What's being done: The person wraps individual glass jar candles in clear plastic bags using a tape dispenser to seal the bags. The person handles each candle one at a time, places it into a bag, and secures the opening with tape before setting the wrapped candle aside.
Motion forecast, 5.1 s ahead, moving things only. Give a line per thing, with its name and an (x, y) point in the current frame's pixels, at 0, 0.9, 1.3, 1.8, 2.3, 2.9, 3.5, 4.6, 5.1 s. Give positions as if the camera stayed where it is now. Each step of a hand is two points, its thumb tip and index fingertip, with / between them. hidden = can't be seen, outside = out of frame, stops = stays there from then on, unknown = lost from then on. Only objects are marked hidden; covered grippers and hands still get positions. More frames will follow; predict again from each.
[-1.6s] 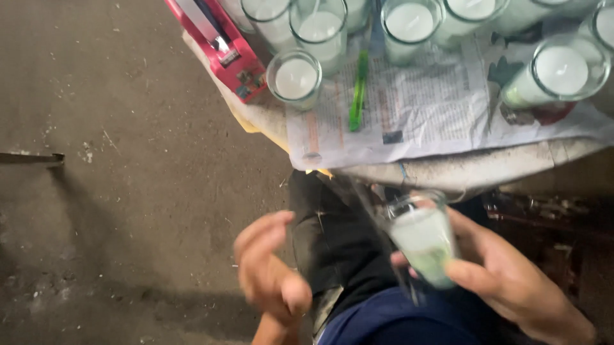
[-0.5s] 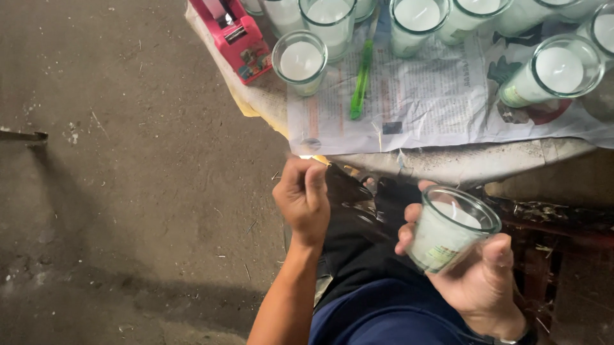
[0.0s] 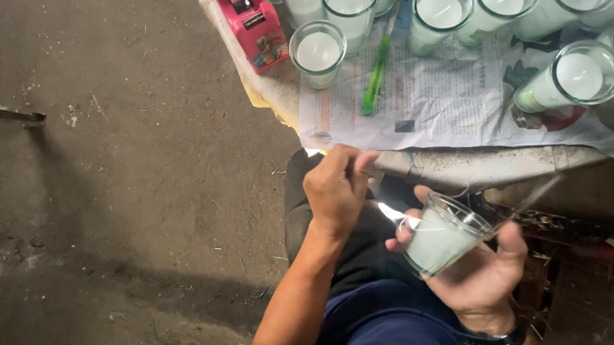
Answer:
glass jar candle: (443, 237) (434, 242) (422, 235) (436, 221) (454, 222) (460, 224) (466, 217) (482, 223) (485, 235)
clear plastic bag: (446, 213) (462, 211) (458, 207) (453, 189) (465, 193) (472, 190) (486, 186) (493, 193) (504, 205)
left hand: (369, 154)/(358, 163) (408, 163)/(397, 169) (408, 165)/(400, 167) (418, 170)/(414, 175) (421, 219)/(403, 217) (446, 226)/(419, 220) (439, 219)/(415, 220) (428, 209)/(410, 216) (416, 199)/(397, 205)
right hand: (521, 229)/(423, 194) (485, 251)/(424, 203) (466, 245)/(420, 198) (447, 231)/(423, 199) (461, 233)/(436, 188) (512, 218)/(442, 187) (499, 222)/(451, 184) (547, 214)/(455, 189) (555, 229)/(462, 188)

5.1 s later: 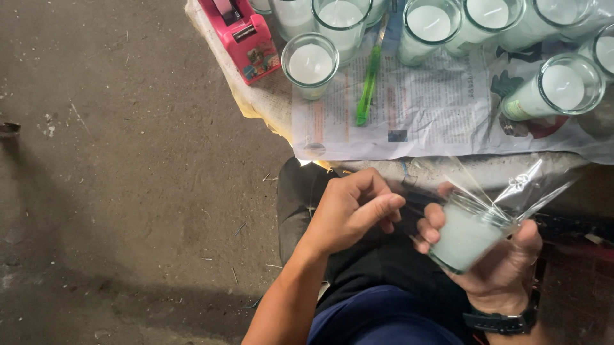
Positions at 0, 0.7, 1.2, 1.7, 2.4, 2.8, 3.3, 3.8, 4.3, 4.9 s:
glass jar candle: (467, 233) (459, 228) (460, 231) (449, 212) (435, 246) (445, 234) (428, 221) (424, 207) (428, 193) (437, 194)
clear plastic bag: (485, 203) (473, 199) (472, 199) (458, 184) (423, 218) (428, 204) (428, 189) (424, 177) (434, 158) (448, 152)
left hand: (402, 200)/(383, 206) (418, 202)/(399, 208) (432, 214)/(407, 217) (444, 220)/(413, 228) (374, 189)/(391, 183) (278, 125)/(286, 132) (207, 15)/(215, 42) (229, 53)/(235, 58) (364, 212)/(363, 223) (417, 208)/(390, 207)
right hand: (532, 225)/(445, 189) (506, 231)/(446, 192) (512, 222)/(443, 198) (460, 234)/(433, 191) (438, 278)/(424, 213) (444, 262)/(431, 208) (427, 238)/(408, 218) (437, 215)/(403, 188) (430, 203)/(409, 185) (424, 215)/(432, 174)

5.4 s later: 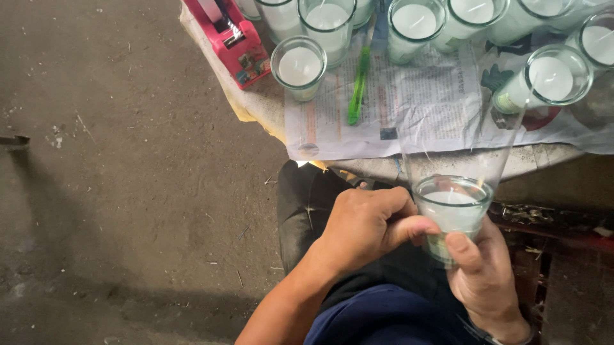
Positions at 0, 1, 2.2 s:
glass jar candle: (451, 217) (465, 200) (438, 214)
clear plastic bag: (457, 172) (478, 156) (449, 169)
left hand: (431, 231)/(405, 226) (474, 320)/(462, 235) (200, 73)/(183, 61)
right hand: (451, 234)/(436, 192) (481, 225)/(440, 201) (446, 225)/(413, 201)

